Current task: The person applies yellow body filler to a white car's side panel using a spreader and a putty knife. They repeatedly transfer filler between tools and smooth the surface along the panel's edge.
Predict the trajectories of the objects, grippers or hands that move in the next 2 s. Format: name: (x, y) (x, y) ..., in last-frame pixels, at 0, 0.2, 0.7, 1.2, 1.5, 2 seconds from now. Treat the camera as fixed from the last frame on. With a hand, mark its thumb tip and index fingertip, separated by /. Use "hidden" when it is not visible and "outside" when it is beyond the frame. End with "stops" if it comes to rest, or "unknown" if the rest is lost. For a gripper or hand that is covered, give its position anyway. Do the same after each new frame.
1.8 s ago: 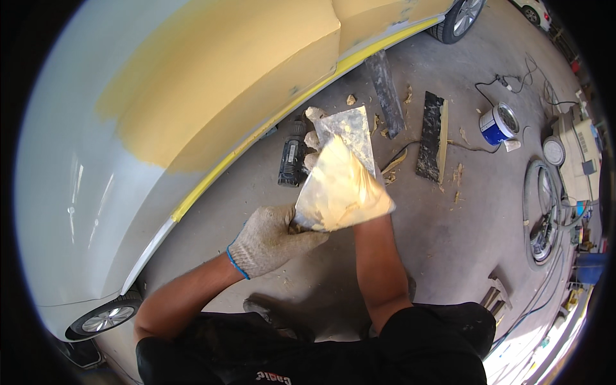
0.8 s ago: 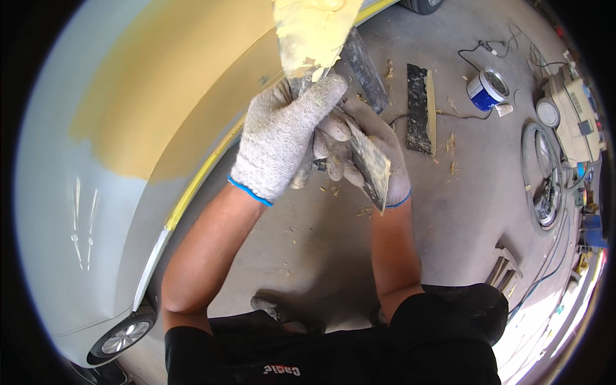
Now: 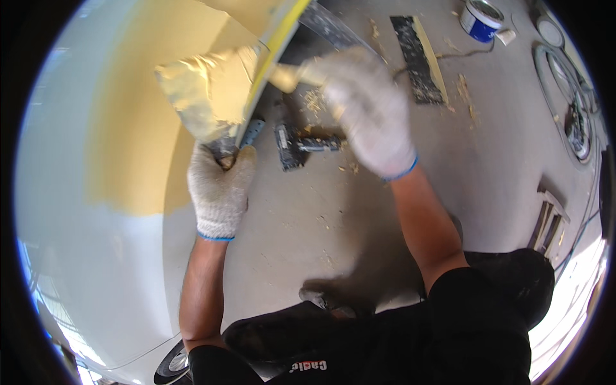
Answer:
triangular putty knife with handle: (214, 101) (333, 153) (349, 143) (349, 143) (341, 141) (307, 103)
flat rectangular filler spreader: (294, 75) (375, 66) (345, 74) (344, 73) (359, 82) (302, 53)
white car door with yellow filler: (125, 164) (125, 164) (125, 164) (112, 151) (136, 161) (136, 161)
left hand: (252, 154)/(246, 141) (327, 177)/(318, 171) (89, 114)/(51, 94) (29, 162)/(33, 146) (271, 175)/(272, 171) (318, 144)/(313, 134)
right hand: (330, 92)/(311, 77) (397, 55)/(389, 48) (354, 73)/(351, 60) (352, 75)/(349, 65) (372, 75)/(368, 65) (338, 64)/(316, 47)

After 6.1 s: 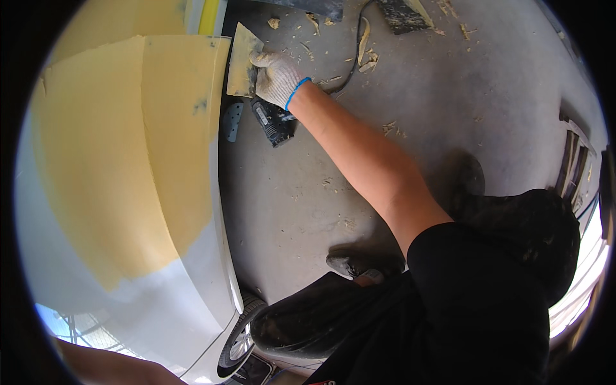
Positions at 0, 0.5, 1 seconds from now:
flat rectangular filler spreader: (244, 62) (227, 83) (240, 95)
right hand: (251, 55)/(247, 43) (238, 69)/(226, 68) (253, 88)/(242, 84)

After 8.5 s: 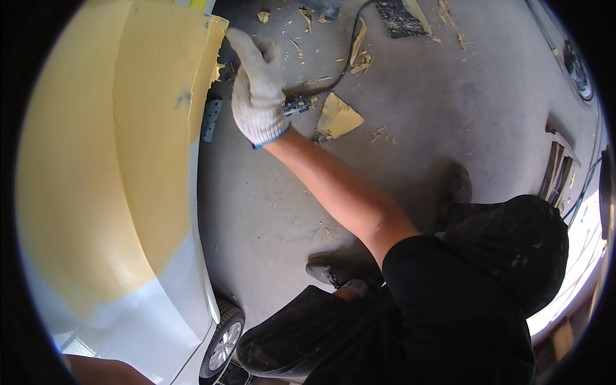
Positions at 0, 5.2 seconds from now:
right hand: (229, 61)/(236, 44) (258, 9)/(245, 3)

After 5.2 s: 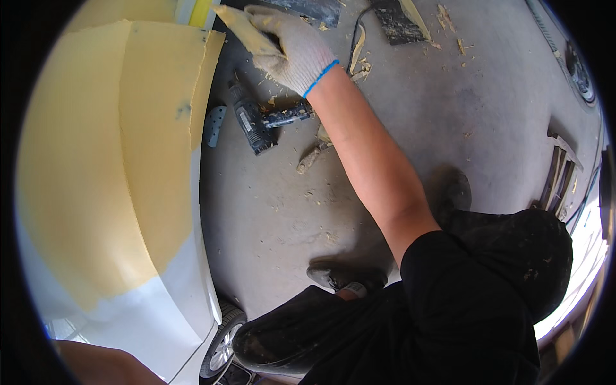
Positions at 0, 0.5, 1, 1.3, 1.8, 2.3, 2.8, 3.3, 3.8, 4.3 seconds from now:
triangular putty knife with handle: (321, 144) (321, 144) (321, 144) (331, 130) (330, 128) (262, 108) (241, 117) (235, 125) (208, 132) (258, 131)
flat rectangular filler spreader: (246, 33) (249, 31) (290, 34) (311, 33) (295, 28) (226, 31) (214, 68) (225, 57) (264, 105) (242, 64)
white car door with yellow filler: hidden hidden (95, 229) (103, 241) stops
right hand: (260, 20)/(247, 13) (254, 34)/(242, 27) (309, 15)/(298, 6) (333, 18)/(320, 11) (306, 15)/(293, 2) (261, 32)/(234, 4) (248, 59)/(228, 50) (252, 52)/(227, 41) (274, 71)/(254, 72) (258, 43)/(226, 27)

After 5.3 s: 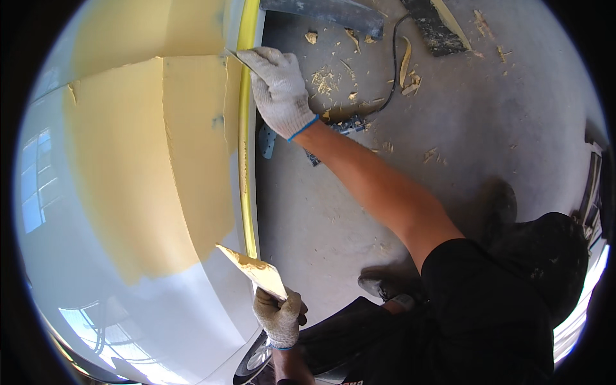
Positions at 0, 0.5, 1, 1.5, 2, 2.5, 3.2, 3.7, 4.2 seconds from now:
triangular putty knife with handle: (262, 275) (252, 278) (222, 279) (193, 273) (227, 263) (229, 264) (229, 265) (229, 262) (203, 258)
flat rectangular filler spreader: (239, 58) (228, 63) (222, 163) (248, 205) (233, 59) (226, 63) (224, 63) (226, 142) (248, 222)
left hand: (295, 294)/(287, 290) (284, 290)/(278, 289) (271, 292)/(263, 291) (237, 276)/(227, 277) (255, 273)/(248, 276) (263, 277)/(251, 275) (264, 277)/(253, 276) (257, 272)/(251, 275) (241, 269)/(234, 271)
right hand: (258, 72)/(242, 54) (250, 79)/(229, 66) (241, 168)/(222, 165) (262, 207)/(241, 208) (256, 74)/(237, 61) (248, 84)/(228, 73) (248, 83)/(227, 71) (244, 160)/(226, 149) (255, 231)/(238, 234)

